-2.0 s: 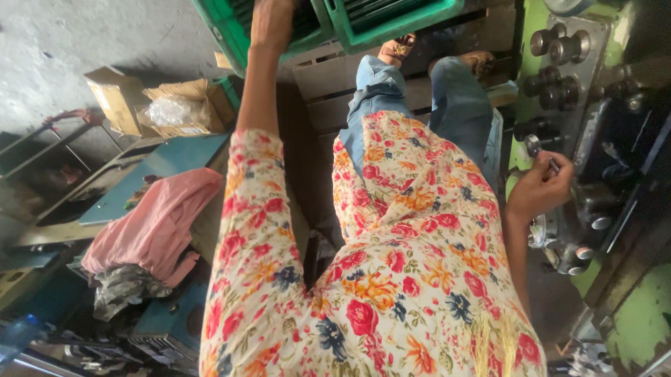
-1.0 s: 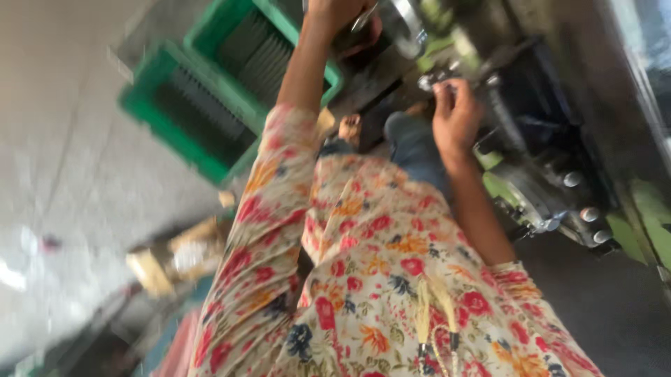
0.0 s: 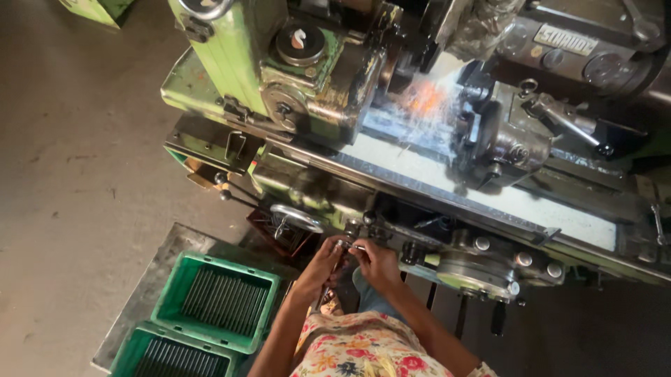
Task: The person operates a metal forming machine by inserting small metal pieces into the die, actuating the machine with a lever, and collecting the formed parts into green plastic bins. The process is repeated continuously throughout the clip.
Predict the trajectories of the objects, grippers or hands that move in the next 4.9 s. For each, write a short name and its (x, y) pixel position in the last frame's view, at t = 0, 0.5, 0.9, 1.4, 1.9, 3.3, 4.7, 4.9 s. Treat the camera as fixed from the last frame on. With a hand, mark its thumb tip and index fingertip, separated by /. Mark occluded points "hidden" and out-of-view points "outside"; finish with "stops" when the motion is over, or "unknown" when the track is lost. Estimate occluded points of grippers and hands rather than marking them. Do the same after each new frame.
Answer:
steel rod: (329, 276) (335, 281) (333, 280) (331, 279) (328, 279) (372, 244) (425, 142) (433, 136)
small metal clamp ring with screw: (345, 245) (347, 247) (360, 251) (349, 247) (339, 244) (377, 239) (421, 111) (415, 109)
steel tailstock lever with black knob: (571, 126) (571, 126) (571, 126) (571, 126) (571, 126) (571, 126) (563, 139) (560, 148)
left hand: (339, 246)/(346, 242) (336, 243)/(343, 245) (364, 261)/(362, 245) (342, 222)/(346, 224) (347, 244)/(347, 248) (390, 246)/(389, 259) (436, 114)/(439, 119) (438, 97)/(435, 100)
right hand: (351, 250)/(356, 244) (351, 253)/(357, 245) (367, 255)/(366, 264) (379, 245)/(374, 251) (361, 258)/(357, 245) (404, 248)/(411, 242) (580, 158)/(602, 162) (574, 177)/(591, 178)

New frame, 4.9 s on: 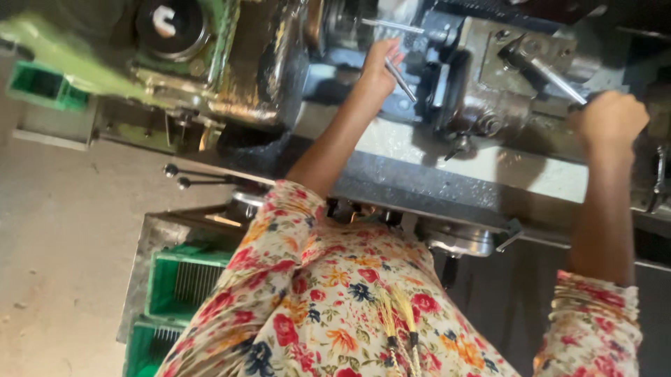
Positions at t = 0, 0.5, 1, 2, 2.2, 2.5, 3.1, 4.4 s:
steel rod: (399, 80) (399, 50) (396, 70) (385, 54) (385, 52) (394, 47) (382, 31) (387, 27)
steel rod: (393, 25) (393, 30) (392, 56) (388, 43) (388, 41) (398, 37) (387, 38) (391, 35)
small metal clamp ring with screw: (369, 52) (357, 41) (361, 53) (349, 55) (348, 53) (355, 48) (353, 25) (355, 22)
small metal clamp ring with screw: (358, 21) (353, 25) (372, 41) (362, 31) (362, 29) (371, 25) hidden hidden
left hand: (400, 26)/(399, 29) (389, 9)/(382, 12) (378, 21)/(379, 11) (364, 17)/(365, 17) (364, 15)/(365, 15) (372, 13)/(369, 15) (357, 12)/(363, 18) (363, 7)/(369, 12)

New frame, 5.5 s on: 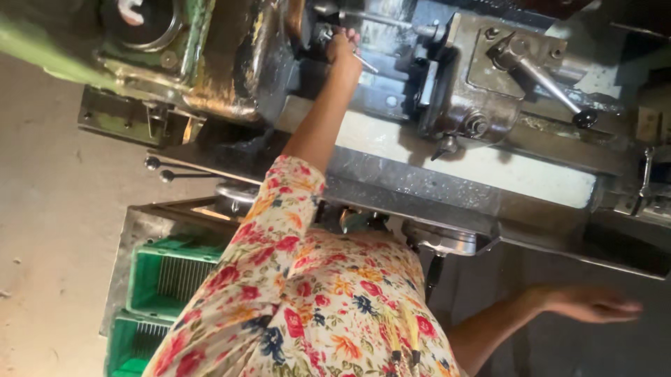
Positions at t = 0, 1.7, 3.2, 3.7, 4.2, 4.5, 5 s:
steel rod: (359, 59) (269, 236) hidden hidden hidden hidden hidden
steel rod: hidden hidden hidden hidden hidden (219, 254) (300, 214)
small metal clamp ring with screw: (326, 36) (275, 230) (357, 251) (352, 240) (342, 245) (299, 235) (304, 201)
left hand: (336, 6)/(344, 12) (281, 227)/(269, 229) unknown
right hand: (630, 279)/(637, 267) (296, 212)/(302, 229) (362, 249)/(368, 246) (356, 238)/(363, 235) (345, 244)/(352, 239) (306, 235)/(310, 231) (309, 225)/(311, 223)

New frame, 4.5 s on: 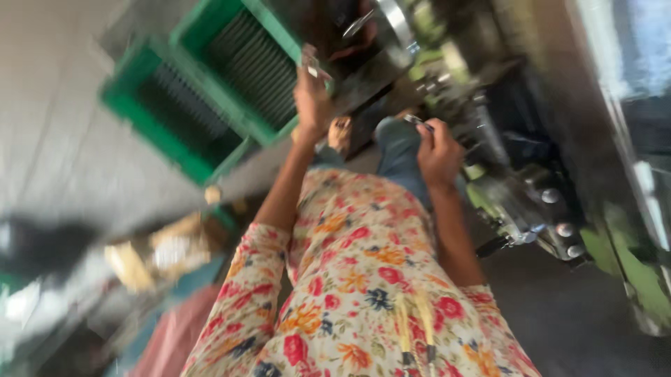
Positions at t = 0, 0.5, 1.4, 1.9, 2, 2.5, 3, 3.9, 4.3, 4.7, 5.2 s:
steel rod: (313, 70) (433, 100) (391, 124) (368, 137) (365, 136) (364, 130) (393, 129) (534, 85) (634, 76) (647, 77) (578, 80)
small metal clamp ring with screw: (415, 120) (458, 93) (431, 143) (402, 100) (401, 101) (408, 111) (426, 107) (561, 82) (658, 73) outside (649, 31)
long hinged metal splash guard: (593, 112) (593, 112) (593, 112) (593, 112) (593, 112) (593, 112) (593, 112) (574, 115) (567, 129) stops
left hand: (318, 74)/(307, 48) (438, 98)/(447, 92) (429, 156)/(450, 153) (405, 98)/(400, 102) (401, 99)/(398, 100) (417, 121)/(409, 121) (427, 116)/(419, 116) (567, 91)/(525, 101) (661, 88)/(611, 95) outside/(624, 92) (657, 40)/(612, 59)
right hand: (424, 126)/(429, 126) (449, 120)/(451, 121) (432, 132)/(419, 151) (426, 126)/(430, 116) (421, 125)/(429, 114) (425, 140)/(426, 130) (443, 123)/(460, 118) (579, 123)/(581, 140) (664, 124)/(650, 147) outside outside

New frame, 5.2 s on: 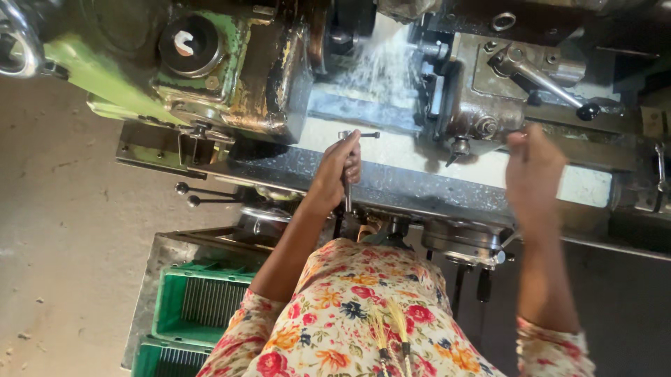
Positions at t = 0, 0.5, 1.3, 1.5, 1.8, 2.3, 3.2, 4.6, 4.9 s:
steel rod: hidden (390, 44) (390, 44) (390, 46) (396, 48) (394, 63) (396, 53) (387, 53) (387, 53)
steel rod: (347, 178) (357, 127) (412, 62) (407, 60) (403, 62) (399, 68) (399, 57) (388, 42) (386, 42)
small metal clamp ring with screw: hidden (357, 40) (357, 40) (356, 41) (357, 46) (372, 52) (371, 43) hidden hidden
small metal clamp ring with screw: (348, 135) (345, 95) hidden hidden hidden (357, 70) (356, 64) (356, 46) (356, 46)
steel tailstock lever with black knob: (553, 89) (547, 84) (543, 88) (544, 85) (533, 94) (546, 81) stops
left hand: (356, 135)/(352, 156) (362, 100)/(359, 99) (385, 34)/(384, 39) (378, 33)/(378, 40) (376, 33)/(375, 35) (376, 40)/(375, 35) (370, 36)/(372, 40) (362, 36)/(367, 39) (364, 35)/(369, 38)
right hand: (511, 134)/(521, 151) (577, 91)/(594, 102) (565, 112)/(580, 113) (565, 113)/(579, 111) (552, 124)/(565, 124) (567, 99)/(581, 100) (567, 100)/(576, 99) (574, 105)/(582, 102) (565, 113)/(577, 112)

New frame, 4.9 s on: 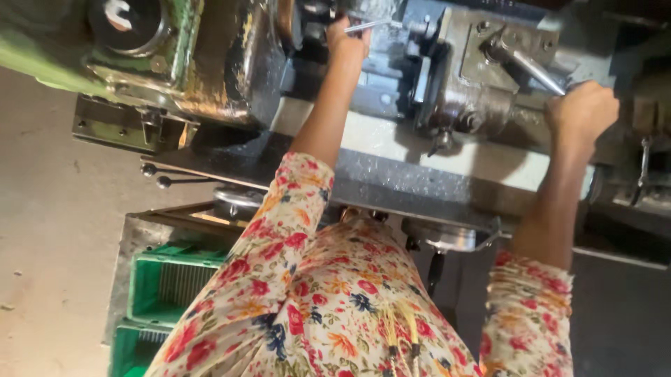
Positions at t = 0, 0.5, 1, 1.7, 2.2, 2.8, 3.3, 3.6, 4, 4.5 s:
steel rod: (367, 26) (368, 23) (351, 57) (258, 193) (269, 216) (256, 244) (287, 267) (220, 255) (176, 276) hidden
small metal clamp ring with screw: hidden hidden (317, 37) (256, 192) (270, 215) (256, 242) (266, 239) (306, 219) (350, 243) (327, 249)
left hand: outside/(349, 4) outside/(346, 1) (328, 1)/(339, 2) (272, 187)/(270, 190) (284, 205)/(281, 215) (266, 230)/(264, 233) (254, 224)/(271, 239) (236, 259)/(227, 251) (184, 268)/(169, 260) (188, 319)/(175, 314)
right hand: (556, 100)/(568, 100) (556, 99)/(569, 100) (561, 257)/(574, 260) (333, 213)/(334, 209) (307, 203)/(299, 215) (279, 224)/(285, 231) (260, 244)/(267, 237) (315, 217)/(322, 213) (364, 238)/(371, 235) (339, 241)/(346, 236)

